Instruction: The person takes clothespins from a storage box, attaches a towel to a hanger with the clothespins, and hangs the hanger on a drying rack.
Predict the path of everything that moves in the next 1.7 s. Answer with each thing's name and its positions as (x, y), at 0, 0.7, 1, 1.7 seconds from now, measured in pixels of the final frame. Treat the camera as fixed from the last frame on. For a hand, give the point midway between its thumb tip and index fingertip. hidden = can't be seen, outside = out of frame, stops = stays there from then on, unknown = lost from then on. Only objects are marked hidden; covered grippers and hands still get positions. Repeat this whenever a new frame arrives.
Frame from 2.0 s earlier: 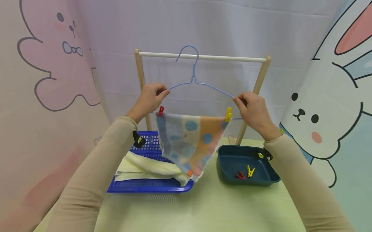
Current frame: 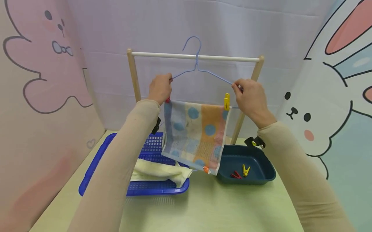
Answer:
light blue wire hanger: (196, 69) (200, 75) (203, 78) (209, 80)
colorful dotted towel: (195, 134) (197, 137) (200, 139) (203, 140)
red clothespin: (168, 100) (173, 103) (176, 104) (183, 105)
yellow clothespin: (227, 102) (230, 105) (233, 107) (238, 110)
left hand: (172, 82) (176, 87) (177, 89) (183, 90)
right hand: (233, 85) (235, 90) (238, 92) (244, 95)

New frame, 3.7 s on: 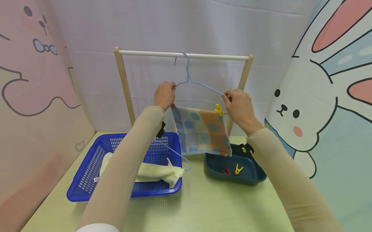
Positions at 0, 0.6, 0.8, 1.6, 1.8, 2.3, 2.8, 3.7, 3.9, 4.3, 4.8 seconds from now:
light blue wire hanger: (164, 144) (164, 144) (164, 144) (164, 144) (164, 144) (164, 144) (164, 144) (149, 136) (148, 136) (145, 135) (139, 133)
left hand: (175, 87) (171, 87) (167, 87) (141, 115) (141, 122) (144, 135) (149, 138) (152, 142) (152, 142) (150, 141) (145, 138)
right hand: (222, 96) (219, 99) (221, 101) (233, 122) (236, 130) (240, 146) (238, 162) (237, 169) stops

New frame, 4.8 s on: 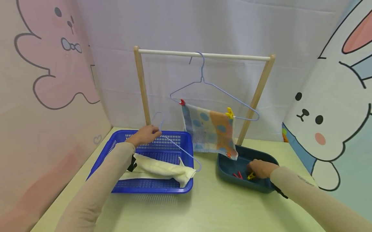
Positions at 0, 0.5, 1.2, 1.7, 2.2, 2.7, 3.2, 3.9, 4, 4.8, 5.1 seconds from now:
light blue wire hanger: (160, 133) (160, 129) (155, 119) (152, 114) (151, 111) (148, 108) (151, 109) stops
cream towel: (157, 169) (158, 166) (157, 162) (156, 159) (154, 153) (152, 151) (152, 151) (152, 153) stops
yellow clothespin: (251, 176) (249, 172) (247, 155) (246, 158) (245, 161) (235, 161) (224, 155) (206, 146) (205, 145) (202, 142) (201, 142)
left hand: (159, 136) (159, 128) (156, 117) (154, 113) (152, 109) (150, 106) (152, 107) stops
right hand: (251, 175) (250, 173) (250, 160) (248, 160) (245, 160) (236, 161) (223, 156) (205, 146) (204, 145) (201, 144) (200, 142)

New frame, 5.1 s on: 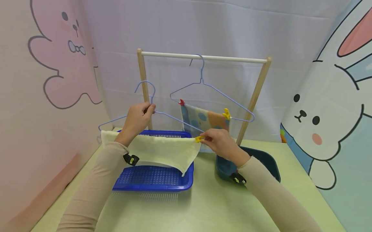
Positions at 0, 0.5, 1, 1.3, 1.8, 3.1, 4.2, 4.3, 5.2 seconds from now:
yellow clothespin: (199, 139) (199, 138) (199, 138) (198, 139) (197, 138) (197, 132) (198, 129) stops
right hand: (200, 141) (200, 140) (200, 139) (199, 139) (197, 139) (223, 158) (238, 173) stops

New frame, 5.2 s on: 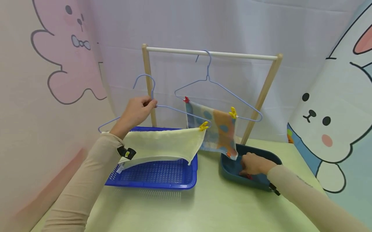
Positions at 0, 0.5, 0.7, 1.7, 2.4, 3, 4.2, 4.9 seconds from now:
light blue wire hanger: (153, 104) (158, 101) (160, 100) (167, 99) (167, 106) (172, 110) (174, 116) (173, 119)
cream towel: (156, 144) (160, 143) (164, 144) (175, 147) (175, 151) (177, 154) (176, 159) (170, 165)
yellow clothespin: (204, 126) (209, 126) (213, 126) (224, 123) (222, 123) (224, 125) stops
red clothespin: (246, 175) (248, 176) (249, 176) (246, 167) (244, 163) (239, 161) (199, 159) (178, 159)
left hand: (156, 104) (160, 102) (162, 100) (170, 101) (170, 107) (175, 111) (178, 119) (177, 122)
right hand: (241, 174) (243, 175) (242, 174) (243, 171) (240, 168) (232, 163) (196, 162) (175, 161)

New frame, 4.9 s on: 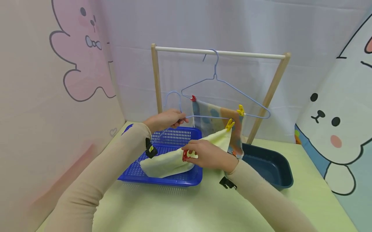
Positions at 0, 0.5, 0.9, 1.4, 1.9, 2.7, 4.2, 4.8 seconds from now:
cream towel: (177, 161) (177, 165) (176, 167) (176, 167) (175, 168) (205, 149) (205, 148) (201, 146)
red clothespin: (185, 155) (176, 156) (172, 157) (168, 157) (164, 159) (159, 162) (158, 162) (154, 158)
right hand: (182, 157) (175, 158) (171, 160) (168, 159) (163, 160) (159, 162) (158, 163) (167, 158)

